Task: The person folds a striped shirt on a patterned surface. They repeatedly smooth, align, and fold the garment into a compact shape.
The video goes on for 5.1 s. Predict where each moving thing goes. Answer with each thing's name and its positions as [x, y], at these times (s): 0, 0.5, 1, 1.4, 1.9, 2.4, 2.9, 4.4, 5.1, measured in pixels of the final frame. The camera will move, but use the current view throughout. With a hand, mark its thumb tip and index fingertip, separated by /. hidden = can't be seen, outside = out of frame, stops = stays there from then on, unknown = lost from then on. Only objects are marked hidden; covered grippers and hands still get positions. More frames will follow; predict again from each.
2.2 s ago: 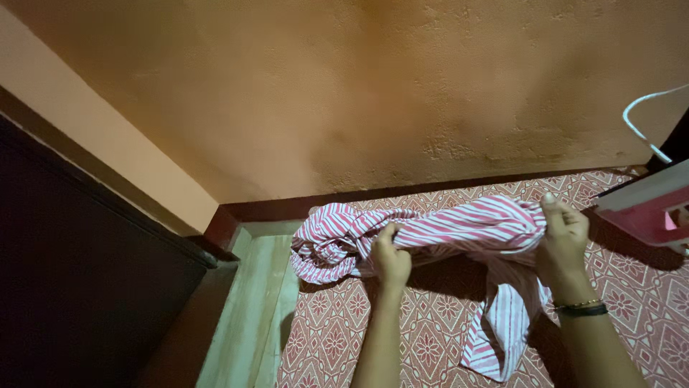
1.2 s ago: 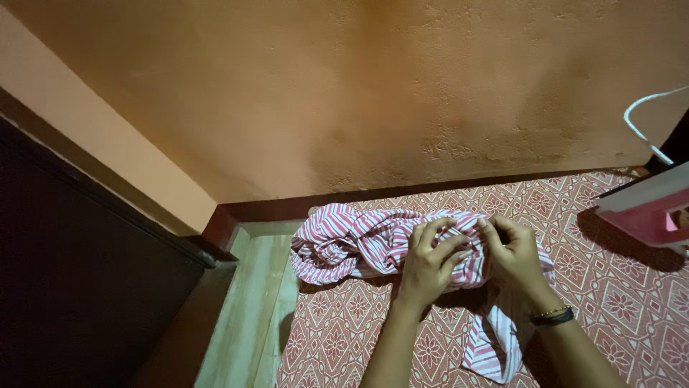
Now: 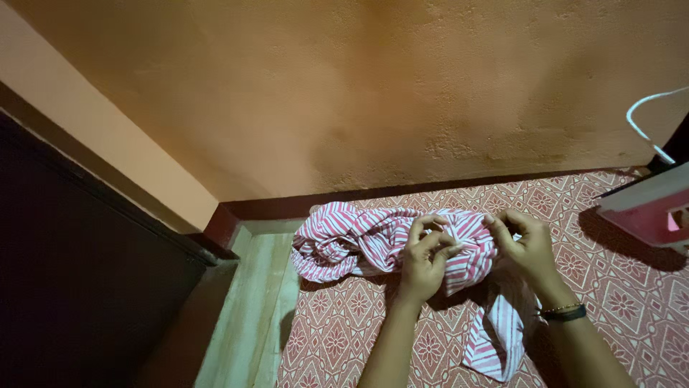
left hand: [458, 245]/[455, 246] [438, 231]/[437, 237] [428, 227]/[427, 233] [426, 229]/[425, 233] [434, 247]/[447, 236] [446, 248]/[447, 244] [449, 253]/[449, 249] [447, 236]/[443, 237] [464, 259]/[462, 231]
right hand: [489, 221]/[487, 228] [488, 219]/[491, 221] [468, 256]/[464, 236] [469, 258]/[460, 238] [469, 258]/[455, 239] [475, 260]/[459, 240] [480, 265]/[479, 245] [466, 255]/[472, 239] [504, 215]/[493, 229]

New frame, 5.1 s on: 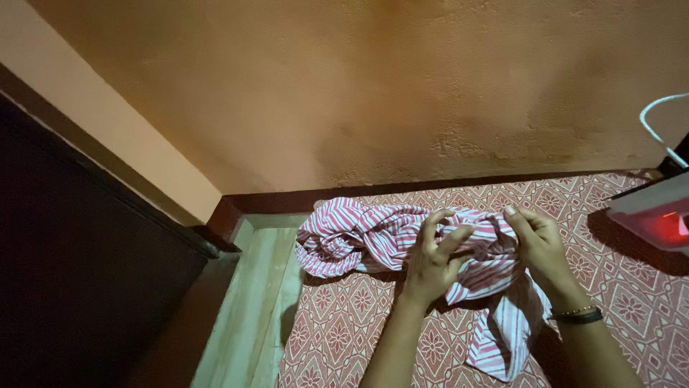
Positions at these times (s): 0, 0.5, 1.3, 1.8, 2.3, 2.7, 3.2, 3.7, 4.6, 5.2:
pink and white striped shirt: [468, 246] [453, 243] [468, 246] [463, 241] [452, 246] [449, 243] [459, 247] [459, 235] [449, 225] [452, 228]
left hand: [469, 256]/[468, 228] [433, 224]/[434, 230] [456, 245]/[463, 231] [484, 251]/[459, 240] [426, 226]/[428, 226] [416, 228]/[419, 226] [453, 248]/[451, 237] [445, 269]/[458, 246] [400, 235]/[375, 208] [438, 238]/[433, 214]
right hand: [510, 212]/[499, 226] [494, 218]/[491, 223] [490, 224]/[485, 234] [495, 227]/[496, 207] [499, 223]/[505, 211] [508, 219]/[505, 208] [540, 209]/[539, 192] [496, 242]/[487, 214] [518, 219]/[513, 202] [448, 260]/[457, 209]

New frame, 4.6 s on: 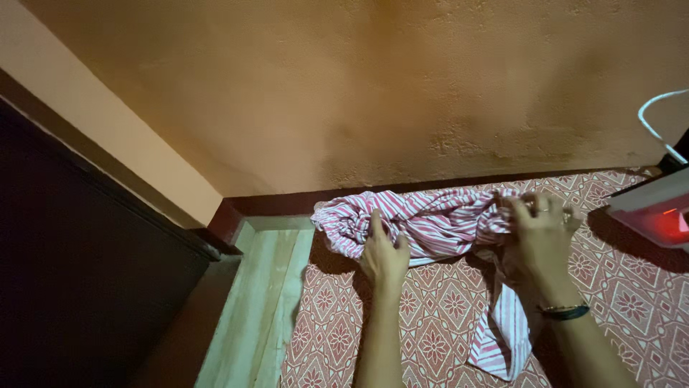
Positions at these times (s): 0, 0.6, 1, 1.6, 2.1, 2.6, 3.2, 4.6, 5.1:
pink and white striped shirt: [447, 228] [450, 231] [468, 226] [479, 238] [468, 243] [469, 238] [472, 234] [462, 223] [465, 236]
left hand: [398, 238]/[373, 212] [435, 241]/[431, 217] [436, 229]/[417, 211] [417, 229]/[411, 224] [367, 222]/[381, 217] [371, 220]/[353, 222] [467, 298]/[454, 233] [331, 230]/[329, 229] [402, 245]/[377, 195]
right hand: [515, 222]/[510, 205] [446, 263]/[454, 213] [489, 235]/[478, 213] [537, 216]/[541, 194] [500, 239]/[493, 211] [503, 226]/[508, 211] [518, 232]/[528, 185] [552, 216]/[551, 202] [498, 261]/[488, 233]

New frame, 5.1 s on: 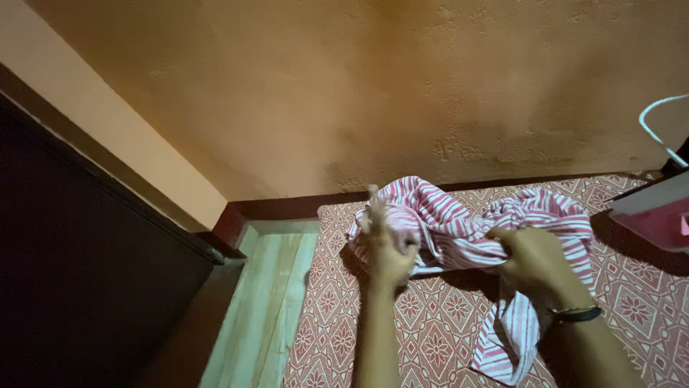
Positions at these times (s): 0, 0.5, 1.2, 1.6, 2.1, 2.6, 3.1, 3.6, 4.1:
pink and white striped shirt: [468, 237] [464, 242] [449, 234] [459, 228] [453, 229] [452, 233] [462, 228] [472, 212] [478, 226]
left hand: [406, 246]/[380, 197] [423, 244]/[414, 225] [375, 237]/[351, 207] [405, 240]/[410, 227] [359, 234]/[352, 225] [389, 243]/[384, 204] [386, 243]/[388, 224] [462, 261]/[466, 236] [429, 241]/[417, 249]
right hand: [501, 262]/[491, 235] [488, 274]/[485, 241] [497, 245]/[500, 205] [577, 208]/[570, 201] [556, 215]/[558, 206] [545, 231]/[535, 208] [522, 237]/[527, 197] [469, 265]/[464, 214] [541, 208]/[543, 206]

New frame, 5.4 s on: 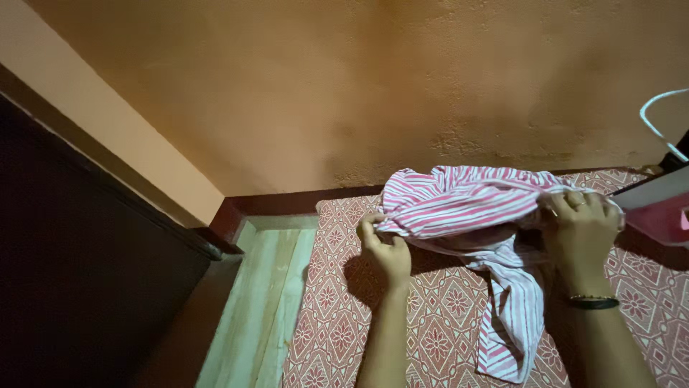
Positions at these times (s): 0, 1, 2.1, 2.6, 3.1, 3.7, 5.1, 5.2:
pink and white striped shirt: [484, 216] [499, 221] [513, 226] [490, 216] [488, 226] [480, 235] [484, 243] [483, 242]
left hand: [393, 234]/[387, 221] [440, 246]/[388, 226] [493, 291]/[494, 272] [353, 241]/[354, 224] [443, 231]/[414, 230] [358, 228]/[383, 217] [437, 240]/[429, 232] [442, 240]/[440, 232]
right hand: [540, 209]/[543, 206] [557, 212]/[545, 196] [544, 213]/[540, 198] [537, 221]/[525, 209] [496, 266]/[472, 248] [476, 239]/[476, 221] [508, 219]/[515, 204] [511, 219]/[518, 201]

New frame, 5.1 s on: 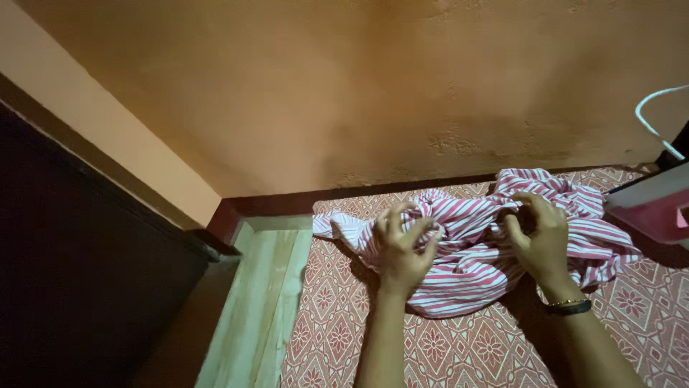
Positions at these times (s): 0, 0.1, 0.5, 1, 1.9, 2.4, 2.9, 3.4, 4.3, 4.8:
left hand: [437, 237]/[429, 229] [442, 236]/[440, 229] [410, 214]/[409, 223] [444, 228]/[440, 232] [440, 231]/[430, 224] [456, 253]/[453, 245] [451, 253]/[463, 238] [428, 232]/[426, 215] [431, 241]/[407, 191] [434, 247]/[418, 195]
right hand: [509, 216]/[515, 200] [512, 215]/[519, 197] [529, 210]/[537, 198] [474, 241]/[462, 221] [504, 224]/[508, 213] [482, 232]/[484, 218] [481, 251]/[475, 217] [473, 244]/[478, 231] [493, 220]/[506, 219] [476, 235]/[484, 223]

